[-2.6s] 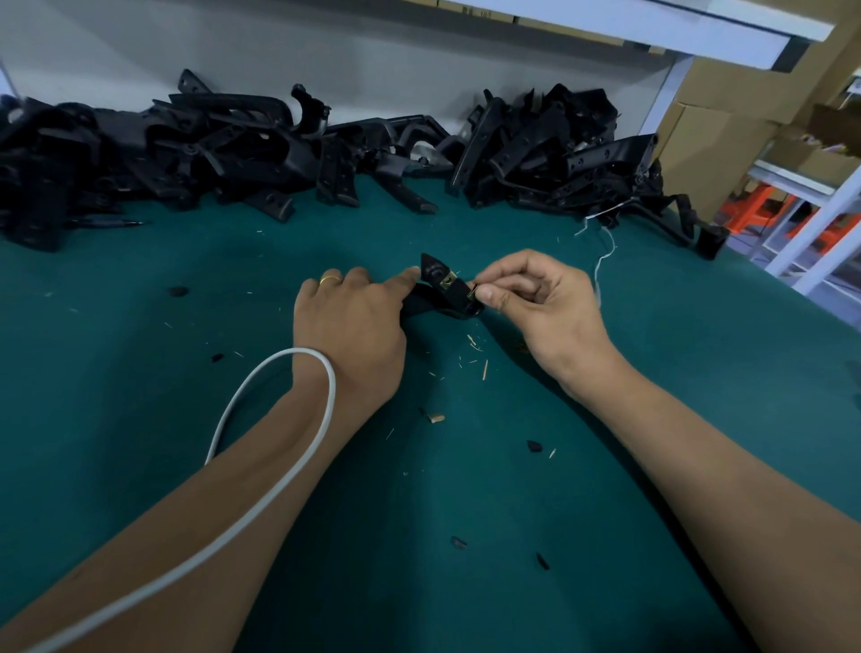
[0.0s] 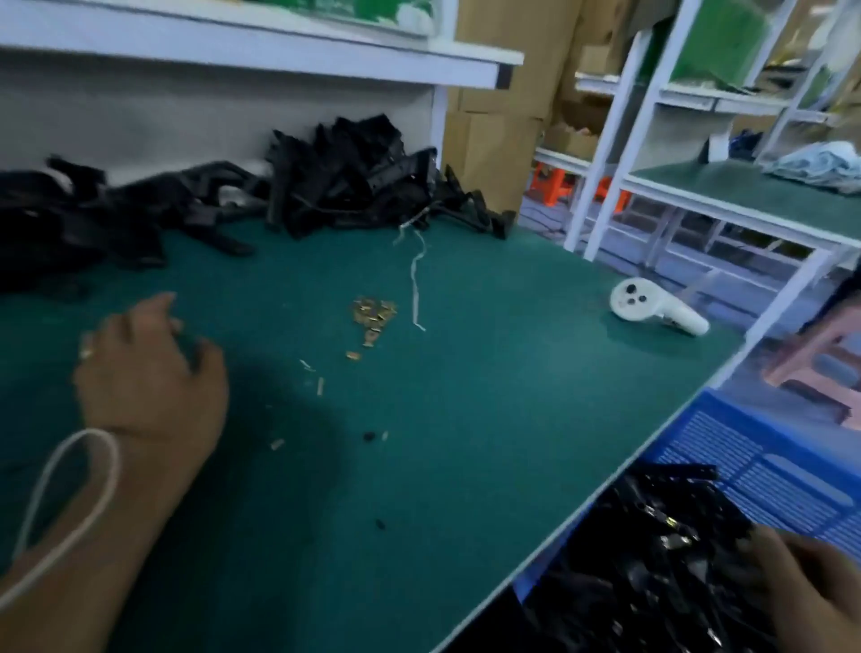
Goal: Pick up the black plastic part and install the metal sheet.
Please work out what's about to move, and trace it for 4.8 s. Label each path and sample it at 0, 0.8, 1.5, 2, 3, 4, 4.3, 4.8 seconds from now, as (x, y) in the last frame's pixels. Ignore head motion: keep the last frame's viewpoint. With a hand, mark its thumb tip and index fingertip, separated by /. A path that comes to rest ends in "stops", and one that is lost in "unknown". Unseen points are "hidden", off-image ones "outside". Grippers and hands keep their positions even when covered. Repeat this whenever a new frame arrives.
black angled plastic part: (213, 236) (213, 236) (240, 344) (244, 359) (248, 344) (256, 339) (270, 340) (290, 344)
small brass metal clip: hidden hidden hidden hidden hidden hidden (299, 306) (275, 312)

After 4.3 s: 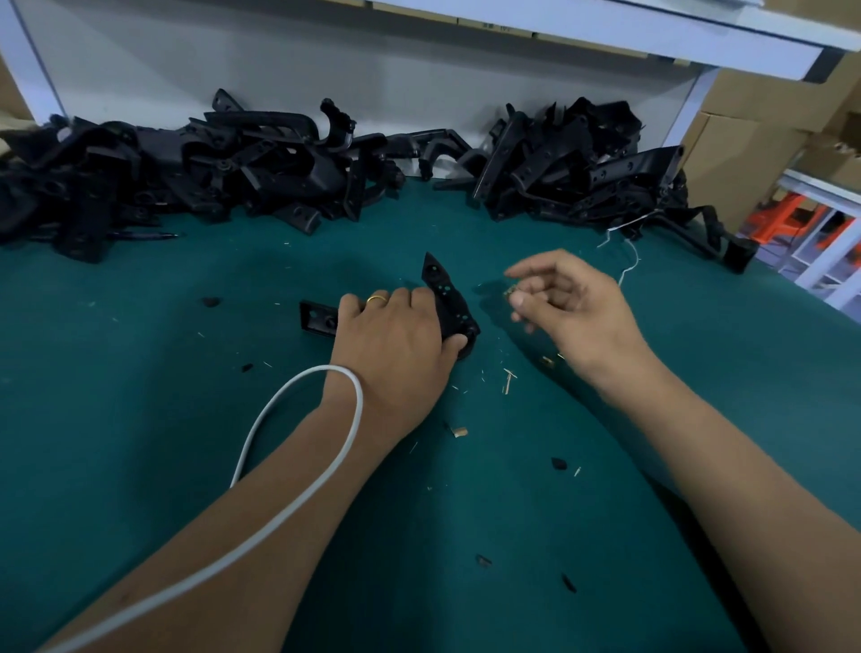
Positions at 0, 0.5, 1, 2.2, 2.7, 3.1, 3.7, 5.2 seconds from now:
black angled plastic part: (449, 315) (467, 324) (472, 323) (474, 324) (477, 326) (477, 325) (448, 310) (461, 315)
small brass metal clip: (510, 292) (489, 292) (487, 294) hidden (475, 299) (476, 301) (438, 284) (453, 290)
left hand: (459, 328)/(416, 314) (478, 340)/(438, 321) (484, 342)/(442, 323) (485, 341)/(448, 319) (487, 340)/(448, 329) (488, 339)/(451, 328) (450, 320)/(413, 311) (466, 330)/(426, 317)
right hand: (514, 301)/(514, 283) (490, 303)/(490, 285) (498, 294)/(494, 295) (470, 295)/(475, 300) (544, 296)/(536, 285) (536, 317)/(539, 312) (492, 308)/(498, 301) (488, 314)/(487, 319)

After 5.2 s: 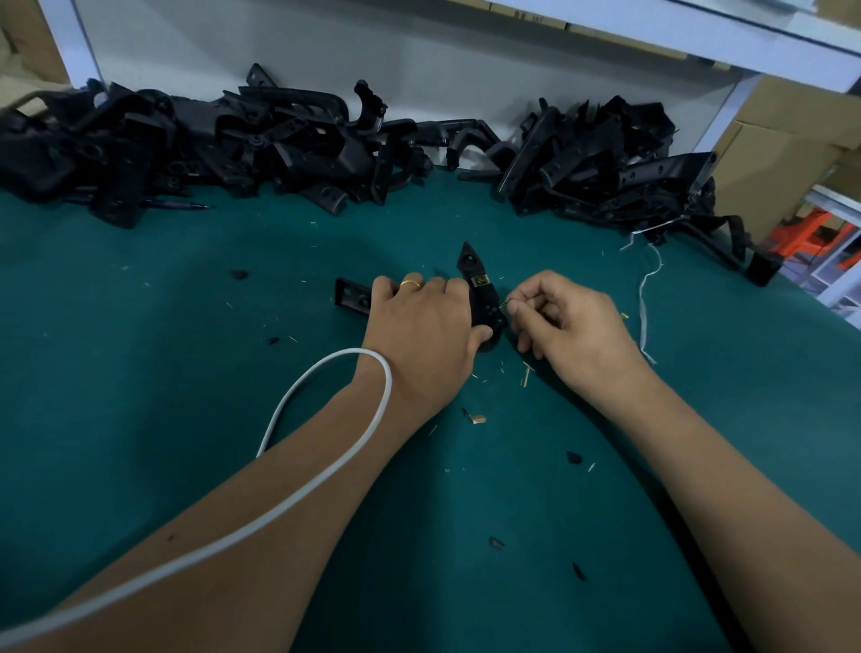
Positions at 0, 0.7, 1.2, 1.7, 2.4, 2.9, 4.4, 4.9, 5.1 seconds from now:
black angled plastic part: (482, 307) (500, 301) hidden hidden hidden hidden hidden hidden hidden
black angled plastic part: hidden hidden hidden hidden hidden (475, 178) (493, 310) stops
left hand: (488, 321)/(450, 305) (512, 320)/(480, 282) unknown
right hand: (512, 306)/(511, 312) (515, 302)/(534, 305) unknown

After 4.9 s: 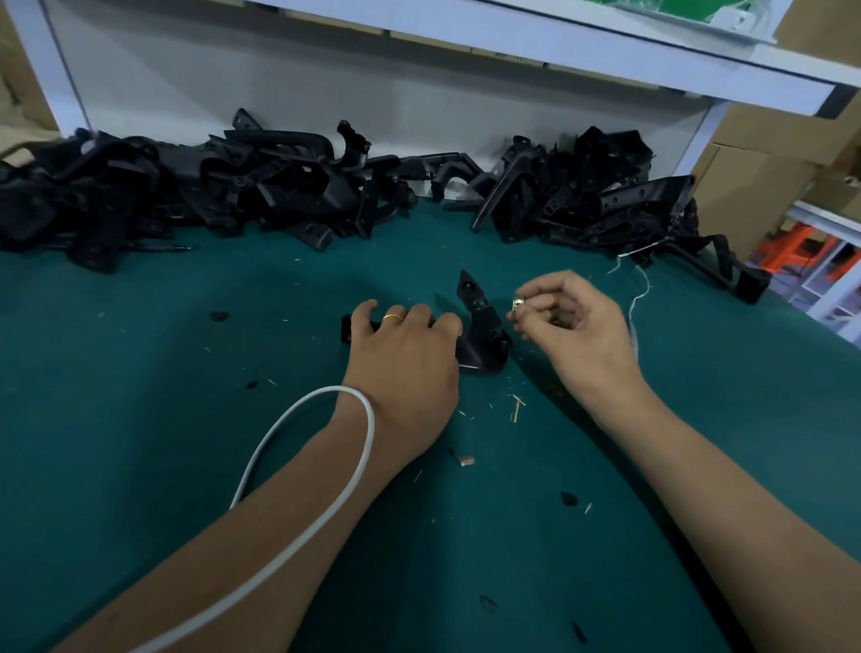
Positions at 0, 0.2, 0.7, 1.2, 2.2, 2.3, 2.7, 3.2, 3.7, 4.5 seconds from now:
black angled plastic part: (479, 343) (480, 346) (485, 350) (485, 351) (487, 353) (487, 354) (481, 354) (495, 357) (451, 331) (468, 337)
small brass metal clip: (518, 304) (513, 300) (505, 302) (500, 302) (496, 308) (494, 309) (480, 308) (503, 315) (448, 291) (465, 295)
left hand: (440, 343)/(448, 335) (448, 342)/(451, 338) (448, 345)/(457, 338) (448, 345)/(460, 336) (434, 362)/(462, 344) (434, 360)/(464, 345) (433, 360)/(457, 352) (442, 356)/(474, 346) (406, 350)/(420, 331) (420, 346)/(437, 331)
right hand: (520, 312)/(522, 295) (519, 311)/(511, 298) (511, 310)/(502, 297) (510, 306)/(503, 295) (512, 309)/(508, 301) (507, 311)/(506, 305) (491, 311)/(505, 292) (514, 318)/(532, 292) (634, 301)/(616, 297) (528, 312)/(527, 305)

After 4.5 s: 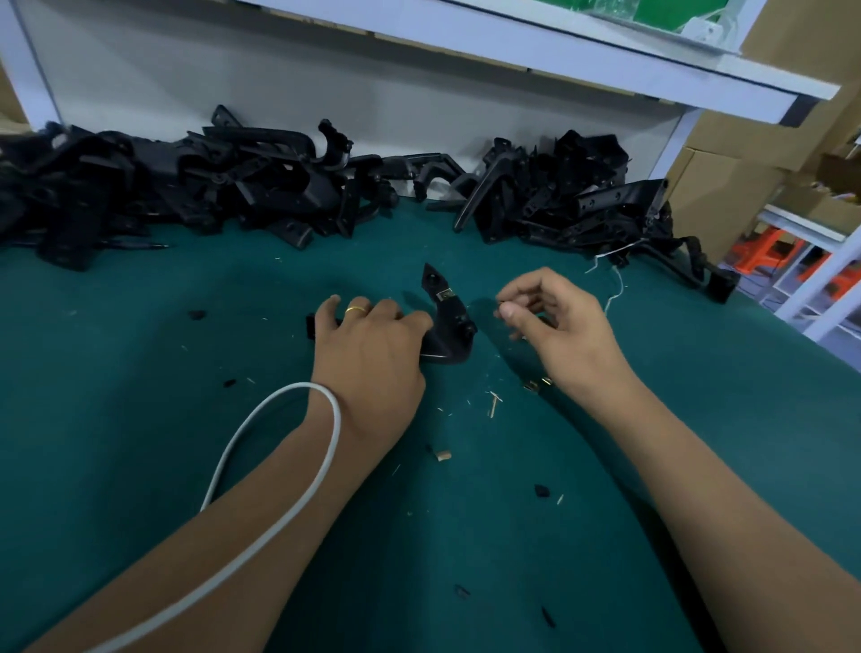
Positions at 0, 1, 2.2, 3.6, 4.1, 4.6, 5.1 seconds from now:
black angled plastic part: hidden hidden hidden hidden hidden (604, 236) (553, 242)
small brass metal clip: (498, 311) (484, 318) (478, 325) hidden hidden hidden hidden
left hand: (399, 344)/(416, 330) (405, 342)/(430, 327) (403, 343)/(430, 333) (415, 342)/(415, 338) (416, 341)/(411, 350) (421, 352)/(412, 360) (420, 335)/(410, 334)
right hand: (505, 311)/(503, 304) (494, 316)/(492, 321) (491, 322)/(491, 325) outside (617, 326)/(612, 345) (606, 234)/(615, 226) (603, 226)/(592, 211)

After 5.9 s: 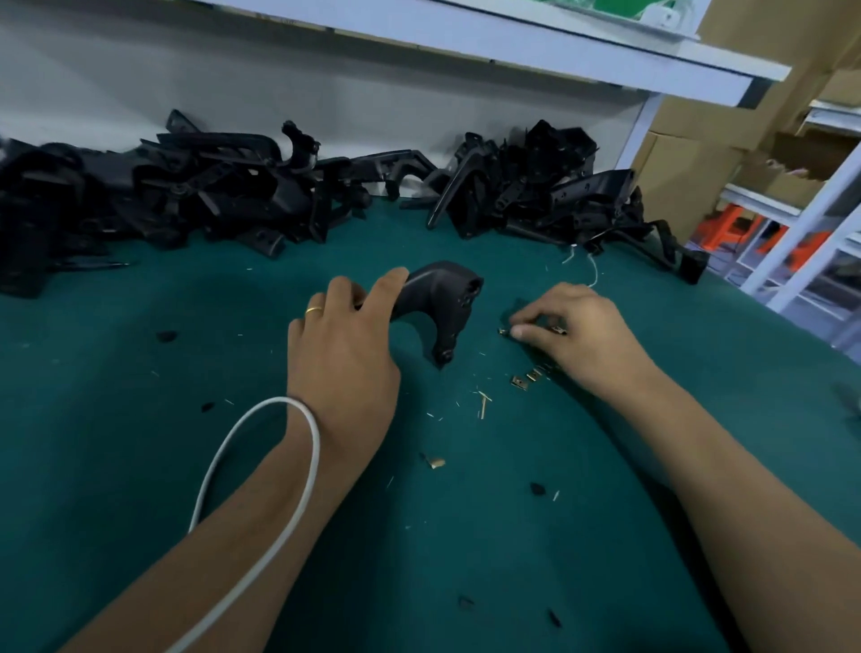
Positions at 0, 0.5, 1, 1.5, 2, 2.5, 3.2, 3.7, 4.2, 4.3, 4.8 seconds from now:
small brass metal clip: (503, 331) (541, 296) (582, 258) (506, 290) (477, 299) (478, 302) (477, 298) (477, 297) (477, 299) stops
right hand: (515, 332)/(513, 326) (499, 336)/(496, 314) (584, 273)/(581, 247) (510, 292)/(511, 292) (487, 311)/(486, 303) (487, 317)/(485, 304) (479, 314)/(487, 298) (482, 311)/(481, 291) (479, 310)/(479, 300) (479, 310)/(481, 299) (475, 312)/(476, 308)

